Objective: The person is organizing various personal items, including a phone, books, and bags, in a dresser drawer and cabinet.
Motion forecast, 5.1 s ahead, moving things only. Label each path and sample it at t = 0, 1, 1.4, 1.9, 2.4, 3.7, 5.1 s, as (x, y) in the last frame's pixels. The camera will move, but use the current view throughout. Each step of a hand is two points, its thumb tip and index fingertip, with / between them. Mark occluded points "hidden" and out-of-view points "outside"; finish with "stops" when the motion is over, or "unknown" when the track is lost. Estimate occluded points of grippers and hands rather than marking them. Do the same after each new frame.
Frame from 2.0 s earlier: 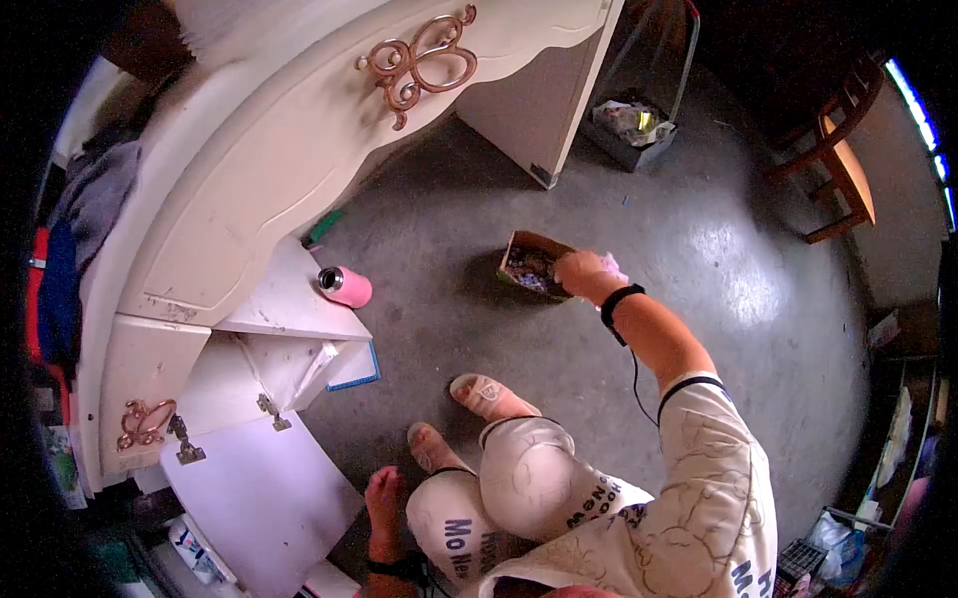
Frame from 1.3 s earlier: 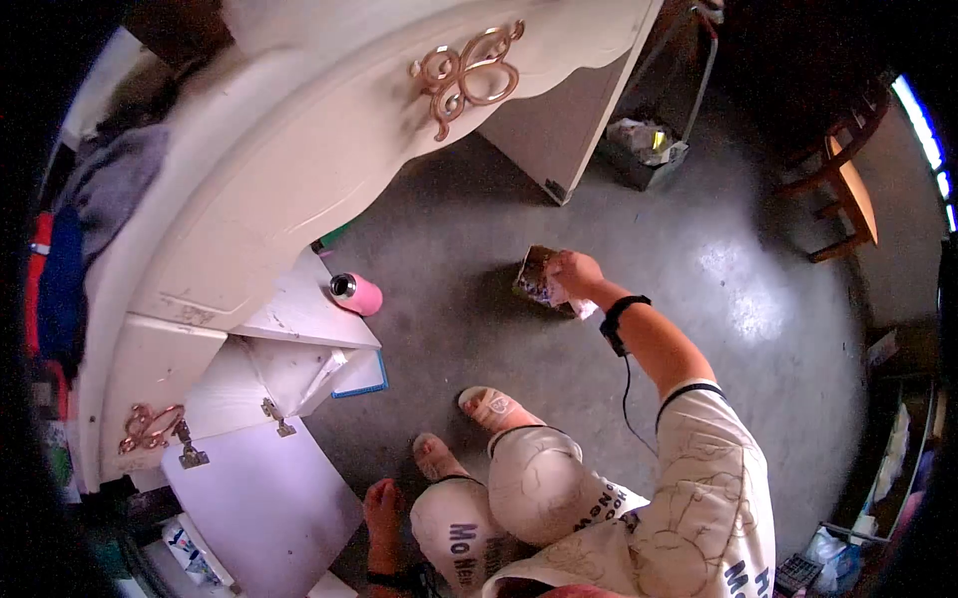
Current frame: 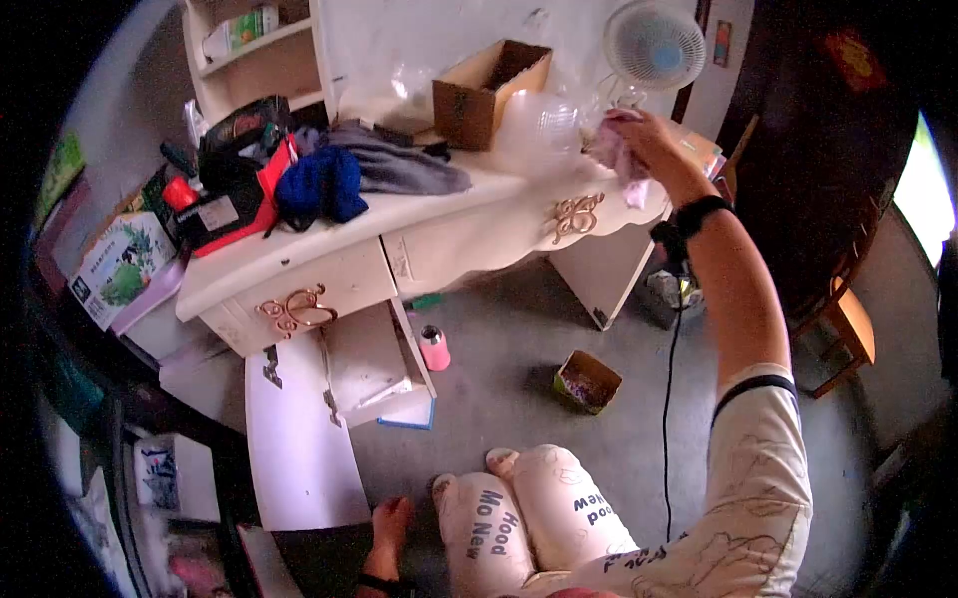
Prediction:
pink cloth: (618, 155) (580, 446) (577, 446) (583, 450) (577, 445) (583, 446) (646, 325)
white shelf board: (380, 393) (380, 393) (389, 370) (362, 345) (346, 365) (352, 373) (611, 294)
left hand: (406, 494)/(409, 497) (367, 375)/(376, 378) (365, 355)/(370, 360) (333, 318)/(321, 315) (316, 323)/(297, 315) (341, 363)/(341, 369) (401, 423)/(402, 420)
right hand: (611, 116)/(607, 109) (569, 428)/(567, 426) (566, 428)/(564, 424) (576, 437)/(572, 433) (571, 446)/(568, 442) (574, 447)/(572, 443) (647, 295)/(647, 297)

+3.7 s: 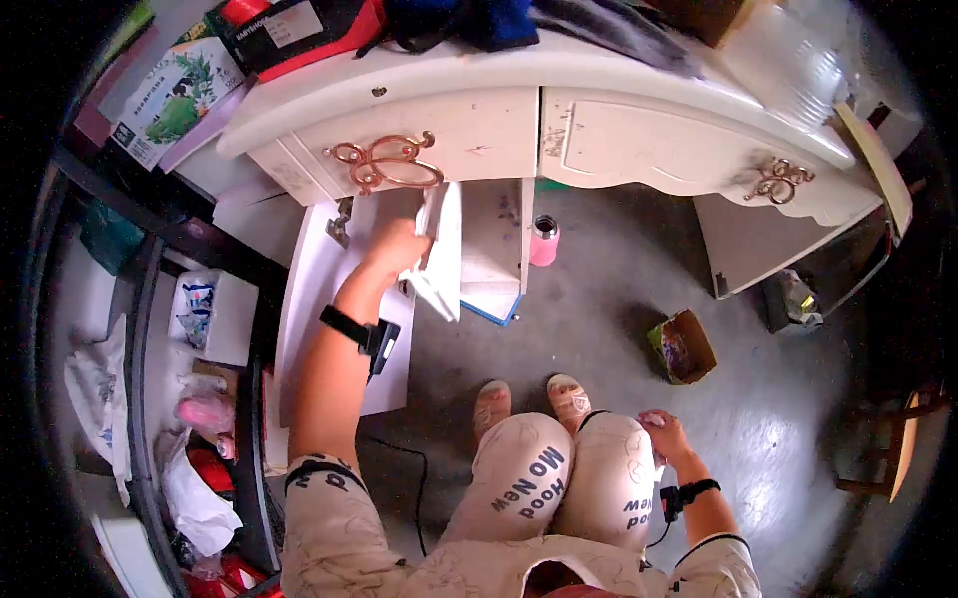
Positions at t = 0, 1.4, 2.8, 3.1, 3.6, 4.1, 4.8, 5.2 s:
pink cloth: (653, 423) (774, 331) (513, 341) (446, 275) (438, 245) hidden hidden (463, 274)
white shelf board: (440, 251) (753, 278) (741, 292) stops
left hand: (430, 238)/(428, 243) (479, 325)/(481, 321) (402, 431)/(400, 430) (413, 444)/(417, 444) (456, 435)/(456, 432) (453, 419)/(444, 419) (447, 414)/(444, 422) (453, 425)/(448, 420)
right hand: (645, 420)/(644, 414) (789, 301)/(787, 302) (514, 335)/(502, 323) (425, 259)/(430, 258) (425, 229)/(430, 225) (487, 216)/(491, 222) (451, 204)/(455, 195) (441, 247)/(449, 238)

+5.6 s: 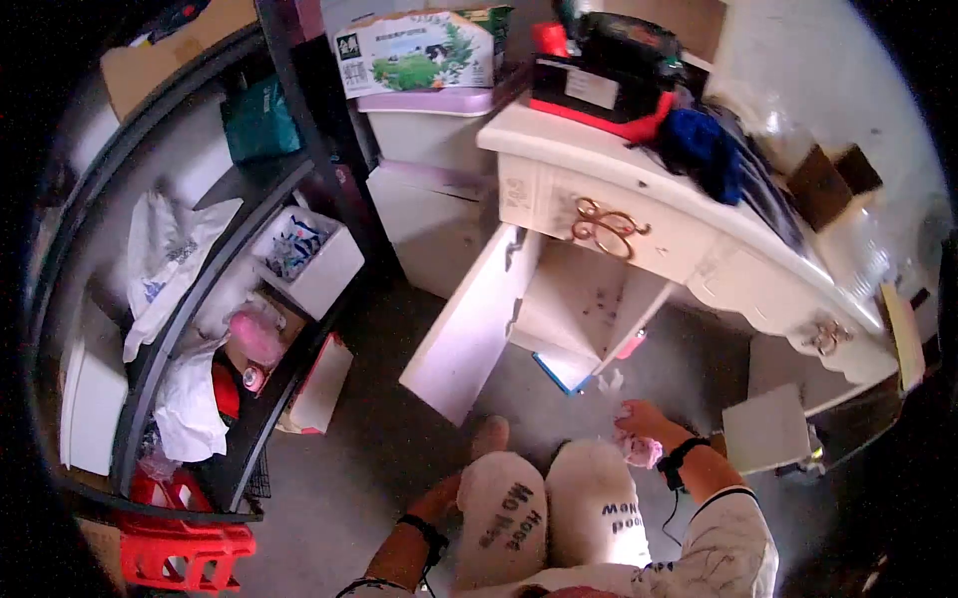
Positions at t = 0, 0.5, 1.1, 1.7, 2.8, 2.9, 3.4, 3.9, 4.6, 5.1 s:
pink cloth: (638, 446) (690, 504) (683, 518) (709, 528) (628, 442) (611, 427) (537, 315) stops
white plastic brackets: (611, 389) (711, 449) (706, 471) (738, 500) hidden hidden hidden hidden hidden hidden
short white cable: hidden hidden hidden hidden hidden hidden hidden hidden (594, 432) (614, 487)
left hand: (474, 473)/(477, 476) (520, 435)/(537, 448) (549, 446)/(564, 462) (553, 443)/(571, 463) (541, 513)/(513, 469) (528, 512)/(499, 471) (484, 491)/(457, 466) (485, 494)/(462, 467) (546, 421)/(552, 396) (581, 474)/(603, 453)
right hand: (615, 420)/(619, 408) (697, 474)/(695, 472) (689, 493)/(690, 495) (732, 503)/(724, 508) (636, 432)/(637, 421) (608, 408)/(609, 397) (562, 301)/(570, 298) (577, 304)/(577, 307) (597, 480)/(589, 474) (599, 517)/(590, 511)

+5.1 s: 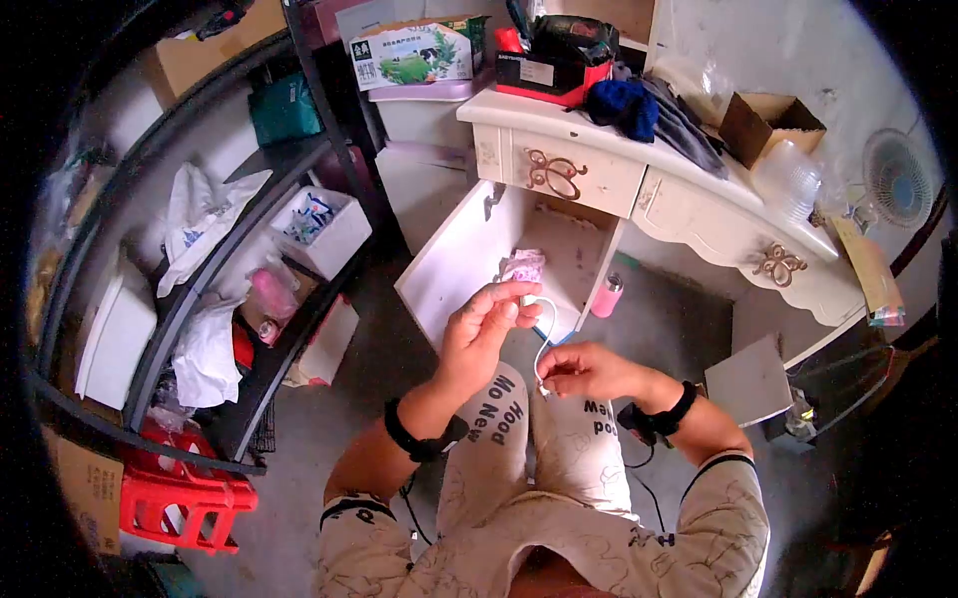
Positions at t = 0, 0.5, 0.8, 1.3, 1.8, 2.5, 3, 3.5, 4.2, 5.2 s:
short white cable: (549, 336) (514, 347) (505, 328) (506, 297) (519, 304) (517, 283) (490, 53) hidden hidden hidden
left hand: (510, 298)/(528, 287) (507, 299)/(506, 286) (481, 284)/(475, 276) (444, 289)/(441, 286) (499, 311)/(497, 290) (506, 312)/(510, 319) (463, 343)/(460, 323) (468, 386)/(456, 363) (484, 397)/(483, 380) (470, 410)/(456, 380)
right hand: (548, 383)/(540, 378) (535, 391)/(523, 384) (545, 357)/(534, 353) (567, 305)/(561, 303) (554, 296)/(556, 289) (534, 232)/(528, 239) (541, 77)/(530, 81) (550, 103)/(547, 105) (565, 303)/(560, 281) (538, 291)/(544, 281)

